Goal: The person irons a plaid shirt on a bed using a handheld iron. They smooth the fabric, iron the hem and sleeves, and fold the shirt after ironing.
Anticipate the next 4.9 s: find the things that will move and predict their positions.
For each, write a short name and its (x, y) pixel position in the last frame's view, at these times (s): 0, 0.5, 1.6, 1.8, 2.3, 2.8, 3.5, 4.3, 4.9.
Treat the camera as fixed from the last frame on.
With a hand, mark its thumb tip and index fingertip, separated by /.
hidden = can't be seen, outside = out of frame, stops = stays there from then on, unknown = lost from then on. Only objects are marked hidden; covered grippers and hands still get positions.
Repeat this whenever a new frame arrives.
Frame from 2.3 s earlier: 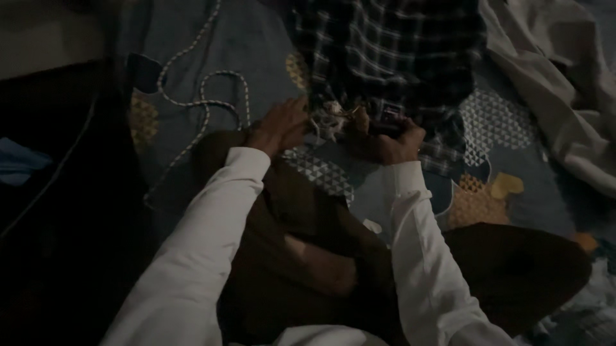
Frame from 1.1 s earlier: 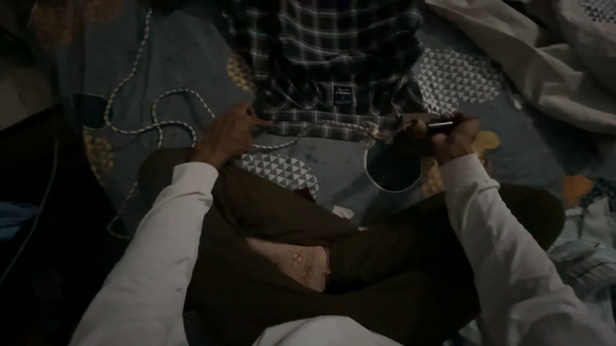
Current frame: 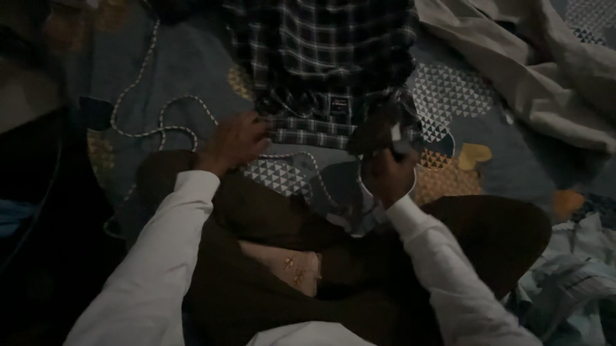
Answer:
dark plaid shirt: (329, 62) (337, 66) (321, 53) (322, 54) (322, 55) (318, 57) (338, 49) (314, 45) (310, 40)
corded clothes iron: (382, 139) (383, 173) (368, 175) (371, 168) (363, 166) (359, 168) (361, 174) (325, 173) (343, 179)
left hand: (267, 143)/(267, 127) (291, 139)/(300, 133) (267, 116)/(264, 85) (268, 117)/(265, 87) (269, 118)/(265, 88) (274, 111)/(271, 85) (295, 19)/outside (301, 111)/(296, 91) (332, 142)/(336, 125)
right hand: (377, 155)/(386, 159) (384, 183)/(400, 187) (365, 191)/(379, 197) (365, 183)/(376, 188) (362, 185)/(374, 188) (360, 193)/(375, 189) (356, 176)/(368, 173) (346, 213)/(363, 201) (392, 219)/(401, 215)

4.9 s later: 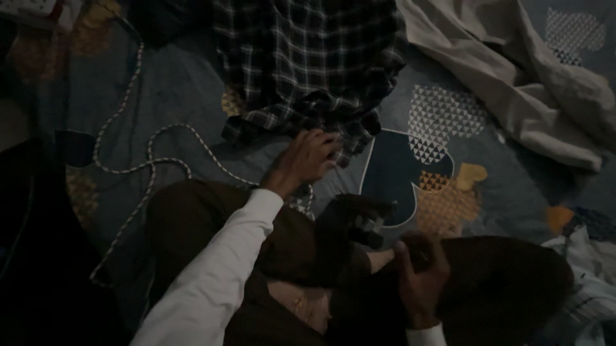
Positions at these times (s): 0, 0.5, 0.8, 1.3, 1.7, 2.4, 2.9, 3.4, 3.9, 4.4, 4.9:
dark plaid shirt: (308, 65) (301, 25) outside outside outside outside outside outside outside outside (340, 28)
left hand: (332, 163)/(336, 146) (350, 98)/(343, 73) (348, 36)/(340, 7) outside outside outside outside outside outside outside (494, 78)/(487, 60)
right hand: (400, 239)/(407, 234) (387, 129)/(397, 111) (351, 52)/(356, 44) outside outside outside outside outside outside outside (398, 35)/(400, 23)

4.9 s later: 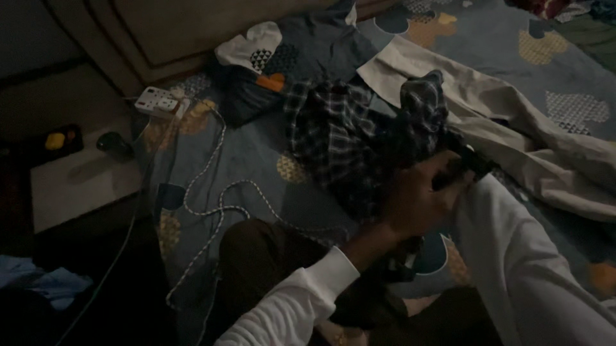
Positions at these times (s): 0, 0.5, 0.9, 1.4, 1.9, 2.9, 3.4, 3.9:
dark plaid shirt: (361, 139) (382, 167) (357, 158) (375, 163) (378, 174) (317, 149) (308, 148) (326, 160)
left hand: (474, 172)/(469, 160) (514, 219)/(523, 187) (442, 153)/(431, 137) (400, 105)/(371, 102) (425, 137)/(408, 135) (233, 76)/(220, 78) (183, 101)/(167, 98) (334, 109)/(330, 79)
right hand: (407, 141)/(408, 133) (402, 144)/(403, 134) (401, 144)/(402, 134) (388, 137)/(388, 124) (389, 139)/(390, 124) (403, 153)/(399, 145) (501, 98)/(500, 92) (399, 117)/(390, 88)

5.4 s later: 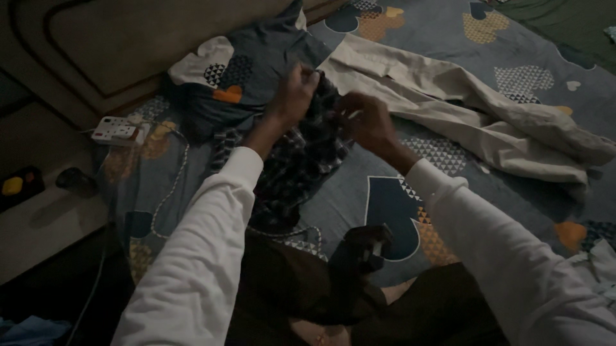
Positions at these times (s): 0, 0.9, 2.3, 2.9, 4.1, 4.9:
dark plaid shirt: (294, 159) (283, 156) (290, 154) (280, 154) (268, 74) (295, 135)
left hand: (315, 73)/(313, 75) (301, 111)/(288, 102) (257, 166)/(245, 153) (233, 158)/(202, 150) (174, 18)/(169, 3) (215, 147)/(217, 139)
right hand: (336, 115)/(339, 101) (349, 122)/(358, 99) (359, 156)/(356, 135) (351, 174)/(359, 155) (467, 59)/(471, 60) (387, 151)/(389, 132)

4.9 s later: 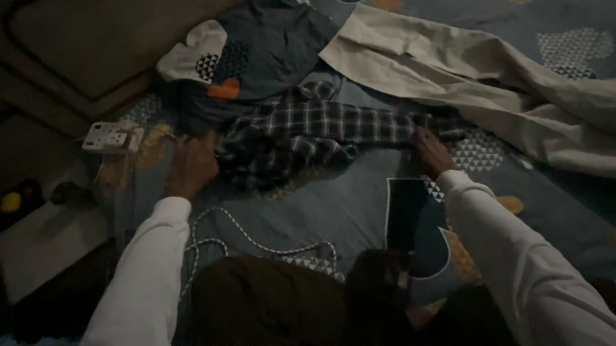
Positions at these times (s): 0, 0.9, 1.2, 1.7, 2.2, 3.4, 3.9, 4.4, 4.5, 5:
dark plaid shirt: (298, 135) (298, 163) (301, 163) (297, 165) (301, 163) (285, 168) (297, 157) (289, 157) (289, 159) (277, 155)
left hand: (208, 152)/(209, 142) (240, 222)/(254, 198) (290, 171)/(284, 165) (295, 132)/(278, 121) (320, 133)/(299, 106) (299, 170)/(307, 159) (304, 139)/(301, 134) (294, 133)/(286, 135) (302, 144)/(293, 134) (293, 184)/(314, 160)
right hand: (409, 149)/(412, 125) (474, 209)/(470, 195) (444, 189)/(447, 178) (410, 189)/(422, 160) (417, 183)/(429, 159) (462, 188)/(461, 174) (485, 168)/(485, 166) (472, 173)/(482, 167) (460, 179)/(473, 160) (432, 216)/(431, 175)

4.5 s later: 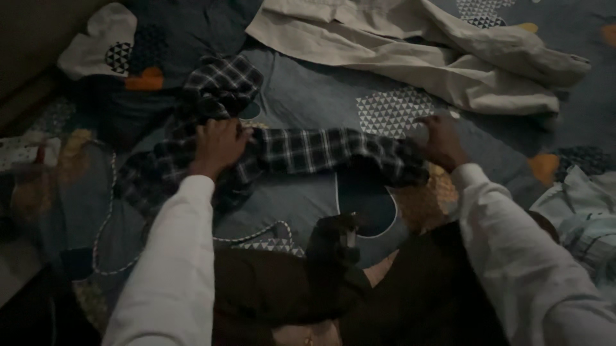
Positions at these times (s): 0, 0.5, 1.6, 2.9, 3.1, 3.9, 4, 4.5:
dark plaid shirt: (241, 149) (227, 147) (227, 151) (216, 154) stops
left hand: (245, 131)/(235, 123) (245, 174)/(260, 146) (286, 177)/(267, 143) (233, 171)/(205, 138) (151, 173)/(111, 143) outside outside outside
right hand: (403, 138)/(412, 119) (384, 179)/(377, 140) (375, 153)/(384, 129) (319, 126)/(323, 97) (229, 106)/(230, 69) outside outside outside

